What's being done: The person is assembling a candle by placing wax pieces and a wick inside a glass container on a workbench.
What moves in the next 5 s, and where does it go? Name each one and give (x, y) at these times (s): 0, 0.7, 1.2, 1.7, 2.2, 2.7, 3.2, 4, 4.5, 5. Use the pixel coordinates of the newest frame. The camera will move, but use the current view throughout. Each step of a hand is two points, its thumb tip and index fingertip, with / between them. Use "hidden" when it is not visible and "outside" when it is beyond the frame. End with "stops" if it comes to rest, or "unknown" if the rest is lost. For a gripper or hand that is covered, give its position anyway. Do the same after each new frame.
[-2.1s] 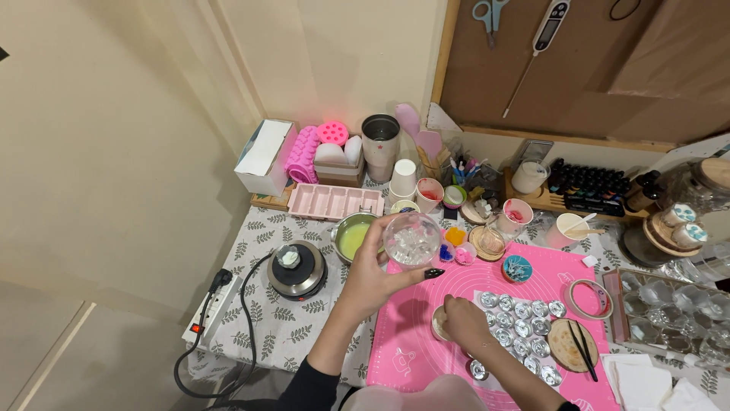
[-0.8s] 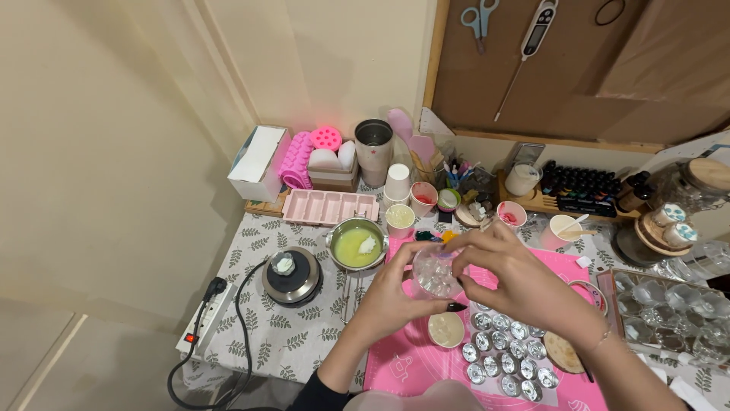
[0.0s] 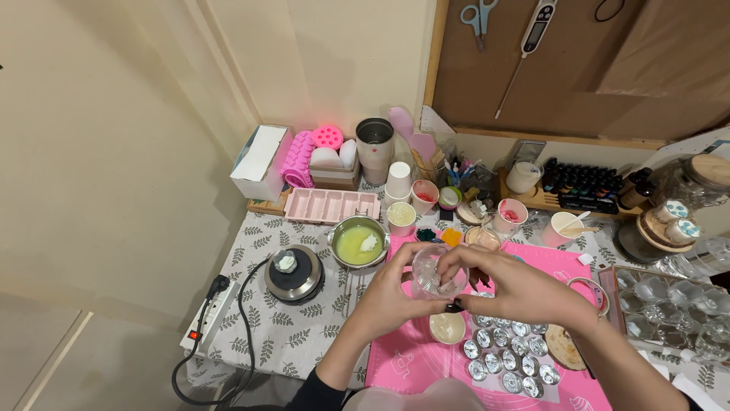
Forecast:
clear glass container with wax pieces and wick: (438, 273) (435, 269) (435, 264) (435, 263) (436, 265) (441, 273) (438, 269) (410, 233) (422, 153) (476, 145)
left hand: (446, 308)/(437, 247) (444, 304)/(432, 244) (445, 299)/(432, 239) (445, 299)/(433, 238) (448, 302)/(435, 239) (454, 311)/(443, 248) (450, 304)/(437, 242) (408, 259)/(417, 203) (422, 169)/(429, 106) (428, 124)/(447, 86)
right hand: (464, 305)/(444, 277) (466, 300)/(442, 266) (472, 295)/(444, 268) (476, 293)/(447, 266) (467, 284)/(455, 270) (456, 289)/(454, 274) (466, 273)/(458, 261) (486, 262)/(475, 251) (454, 247)/(465, 202) (454, 197)/(464, 150)

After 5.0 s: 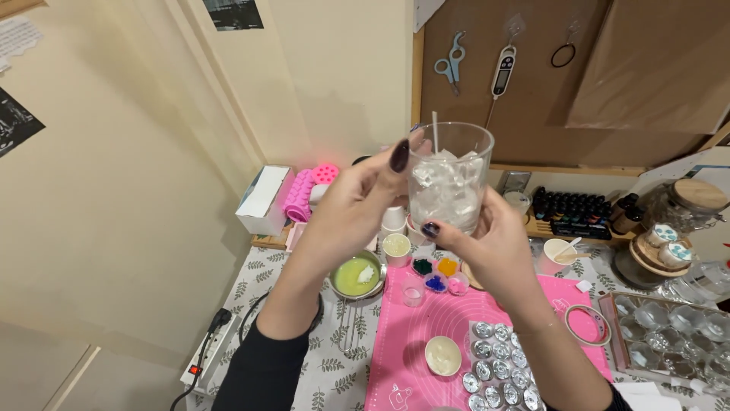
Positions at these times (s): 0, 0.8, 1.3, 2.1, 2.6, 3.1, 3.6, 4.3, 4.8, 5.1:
clear glass container with wax pieces and wick: (448, 180) (447, 220) (427, 239) (394, 269) (404, 308) (403, 315) (515, 311) (561, 292) (548, 285) (548, 285)
left hand: (402, 165)/(421, 134) (408, 215)/(450, 199) (401, 244)/(428, 224) (411, 294)/(379, 259) (423, 347)/(394, 304) (420, 345)/(393, 311) (520, 352)/(492, 307) (400, 365)/(367, 347) (293, 343)/(265, 332) (293, 334)/(263, 309)
right hand: (434, 225)/(443, 185) (494, 238)/(418, 218) (471, 249)/(407, 248) (427, 289)/(431, 250) (406, 342)/(420, 283) (491, 391)/(491, 383) (500, 341)/(519, 301) (545, 300)/(577, 289) (567, 304)/(591, 296) (518, 310)/(514, 303)

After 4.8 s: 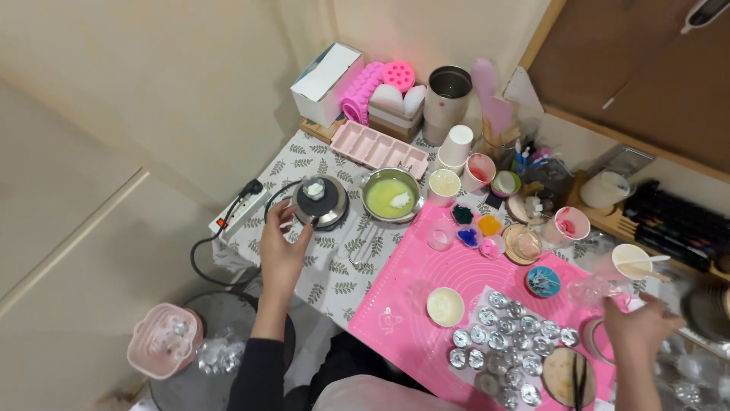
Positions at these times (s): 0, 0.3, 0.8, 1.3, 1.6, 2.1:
left hand: (308, 223)/(286, 203) (313, 215)/(291, 181) (311, 199)/(302, 164) (321, 201)/(318, 162) (322, 200)/(322, 161) (323, 199)/(326, 160)
right hand: (607, 302)/(642, 306) (551, 287)/(549, 279) (426, 239)/(427, 232) (421, 258)/(422, 248) (409, 264)/(409, 260) (358, 275)/(359, 275)

